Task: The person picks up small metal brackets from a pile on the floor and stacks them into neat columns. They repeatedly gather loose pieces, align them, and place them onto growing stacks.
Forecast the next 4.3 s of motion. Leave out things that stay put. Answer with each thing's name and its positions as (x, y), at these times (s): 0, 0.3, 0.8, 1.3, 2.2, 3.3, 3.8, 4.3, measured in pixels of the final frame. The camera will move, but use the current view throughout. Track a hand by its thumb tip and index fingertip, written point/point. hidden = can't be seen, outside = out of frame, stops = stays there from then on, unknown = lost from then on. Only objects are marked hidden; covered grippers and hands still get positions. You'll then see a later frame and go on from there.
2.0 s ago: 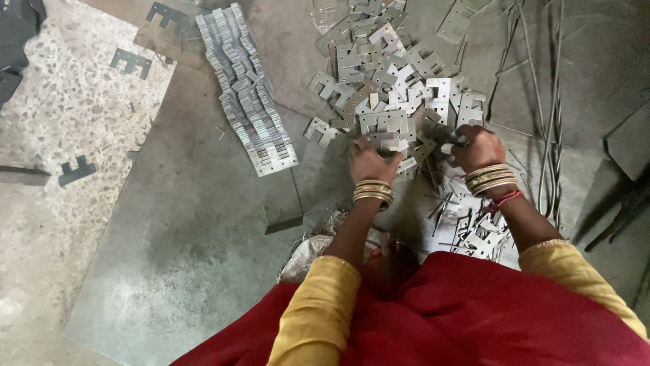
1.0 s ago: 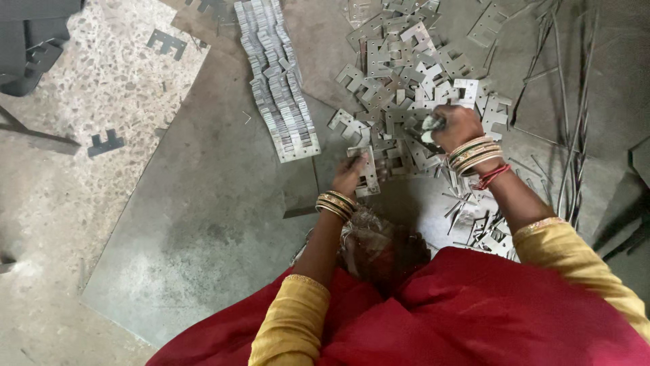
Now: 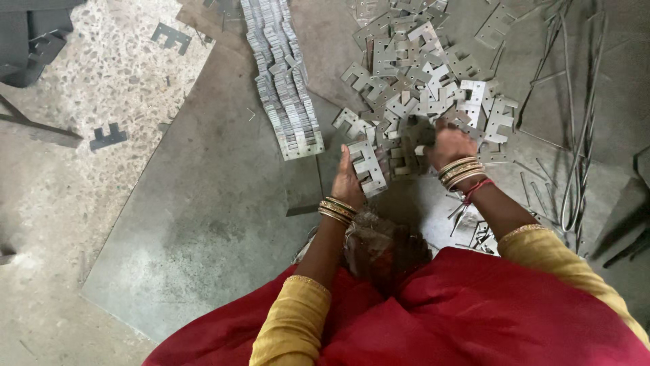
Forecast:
stack of E-shaped metal brackets: (367, 169) (367, 171) (373, 179) (367, 180) (367, 179) (369, 186) stops
left hand: (343, 144)/(374, 144) (344, 152)/(366, 150) (344, 157)/(372, 155) (335, 158)/(370, 155) (328, 160)/(368, 157) (339, 163)/(373, 164) (344, 166)/(376, 172) (339, 165)/(377, 168)
right hand: (425, 147)/(442, 137) (423, 152)/(443, 134) (400, 156)/(403, 136) (429, 149)/(430, 147) (418, 149)/(428, 134) (419, 159)/(453, 135) (423, 153)/(428, 138) (414, 176)/(406, 162)

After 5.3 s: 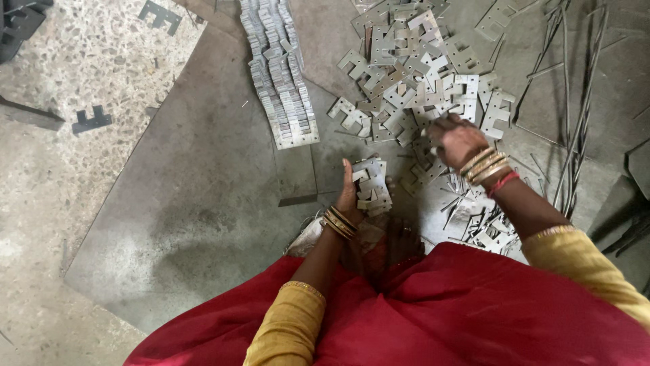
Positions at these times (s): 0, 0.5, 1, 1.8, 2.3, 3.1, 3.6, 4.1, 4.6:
left hand: (341, 157)/(383, 168) (351, 159)/(379, 164) (355, 159)/(384, 164) (363, 169)/(385, 171) (370, 168)/(387, 171) (367, 163)/(387, 178) (370, 164)/(389, 180) (381, 172)/(390, 178) (384, 178)/(389, 176)
right hand: (439, 152)/(437, 144) (435, 172)/(419, 159) (455, 148)/(443, 132) (457, 147)/(466, 128) (453, 155)/(451, 147) (464, 164)/(463, 152) (463, 154)/(473, 133) (456, 157)/(469, 142) (454, 159)/(470, 137)

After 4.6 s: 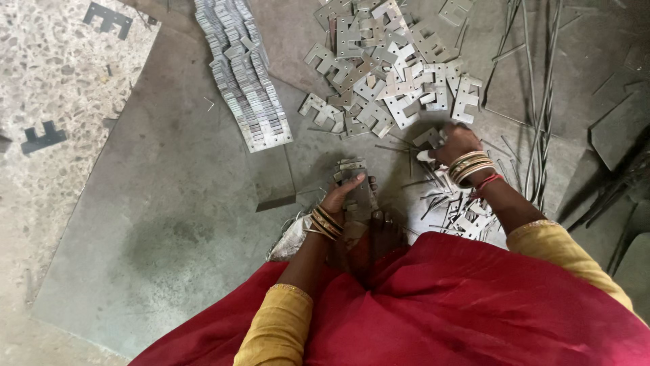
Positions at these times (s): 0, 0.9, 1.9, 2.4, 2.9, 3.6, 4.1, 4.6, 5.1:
stack of E-shaped metal brackets: (354, 188) (354, 192) (353, 195) (359, 193) (355, 191) (354, 190) (352, 195) (353, 189) (390, 180)
left hand: (361, 176)/(366, 174) (354, 178)/(363, 178) (354, 177)/(365, 180) (352, 180)/(361, 179) (341, 169)/(358, 176) (334, 168)/(358, 174) (347, 176)/(362, 179) (350, 178)/(360, 179) (389, 174)/(388, 170)
right hand: (429, 152)/(443, 129) (413, 154)/(424, 139) (385, 130)/(392, 107) (393, 174)/(394, 161) (401, 151)/(407, 129) (401, 145)/(399, 130) (378, 148)/(375, 125) (408, 160)/(401, 150) (394, 187)/(396, 152)

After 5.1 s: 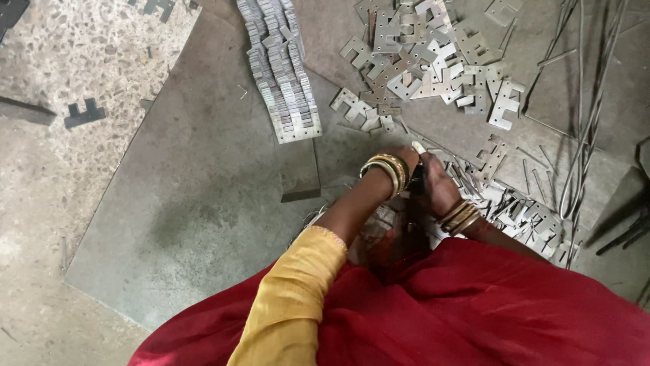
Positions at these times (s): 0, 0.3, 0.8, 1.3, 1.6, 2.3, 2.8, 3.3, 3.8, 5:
stack of E-shaped metal brackets: (412, 175) (394, 179) (398, 163) (400, 165) (411, 166) (308, 146) (279, 108) (288, 122) (299, 128) (295, 127)
left hand: (412, 169)/(411, 165) (401, 164)/(385, 158) (357, 138)/(375, 122) (365, 143)/(384, 129) (406, 184)/(403, 150) (312, 162)/(302, 136) (288, 123)/(284, 87) (290, 119)/(264, 36) (311, 115)/(290, 44) (373, 149)/(368, 148)
right hand: (416, 182)/(421, 146) (412, 184)/(416, 150) (404, 181)/(423, 138) (406, 180)/(427, 145) (410, 181)/(432, 149) (411, 185)/(428, 153) (411, 186)/(426, 156) (416, 189)/(427, 159) (414, 181)/(420, 156) (484, 122)/(487, 104)

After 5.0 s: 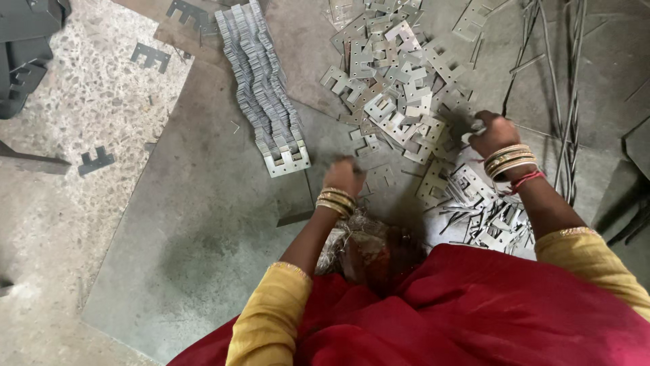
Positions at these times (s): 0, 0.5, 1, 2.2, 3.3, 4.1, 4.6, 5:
stack of E-shaped metal brackets: hidden (360, 138) (369, 168) (382, 188) (349, 187) (337, 190) (354, 194) (359, 195)
left hand: (361, 171)/(357, 170) (372, 129)/(352, 139) (363, 176)/(359, 175) (380, 187)/(386, 177) (338, 176)/(357, 176) (316, 173)/(340, 175) (327, 174)/(363, 174) (338, 174)/(365, 170)
right hand: (469, 135)/(471, 118) (427, 137)/(432, 111) (410, 158)/(410, 143) (444, 180)/(417, 175) (403, 158)/(396, 140) (393, 189)/(391, 173) (440, 160)/(432, 141) (446, 171)/(426, 152)

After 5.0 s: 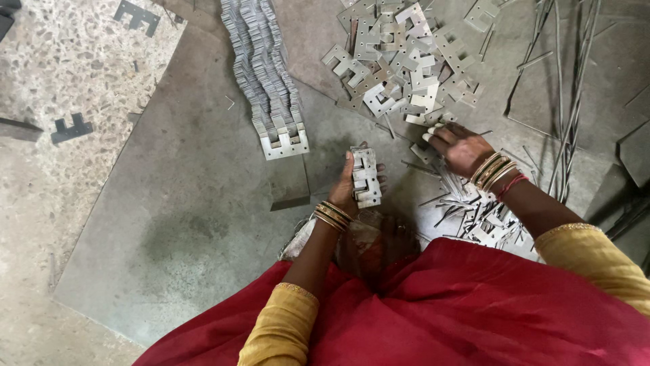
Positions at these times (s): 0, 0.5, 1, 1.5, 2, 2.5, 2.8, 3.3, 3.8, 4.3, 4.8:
stack of E-shaped metal brackets: (366, 177) (368, 180) (371, 181) (380, 173) (371, 178) (367, 181) (368, 184) (366, 185) stops
E-shaped metal bracket: hidden hidden hidden hidden hidden hidden (424, 122) (413, 137) (399, 143) (389, 155) (399, 157)
left hand: (347, 153)/(373, 152) (354, 157)/(372, 149) (374, 169)/(379, 162) (372, 154)/(381, 147) (377, 165)/(376, 158) (375, 169)/(373, 165) (375, 169)/(375, 166) (361, 166)/(375, 171) stops
right hand: (451, 159)/(432, 138) (440, 157)/(435, 132) (441, 153)/(442, 135) (432, 142)/(457, 129) (458, 142)/(467, 138) (426, 111)/(448, 75) (428, 133)/(441, 99) (417, 151)/(442, 130) (406, 156)/(422, 135) (411, 156)/(417, 128) (416, 158)/(410, 141)

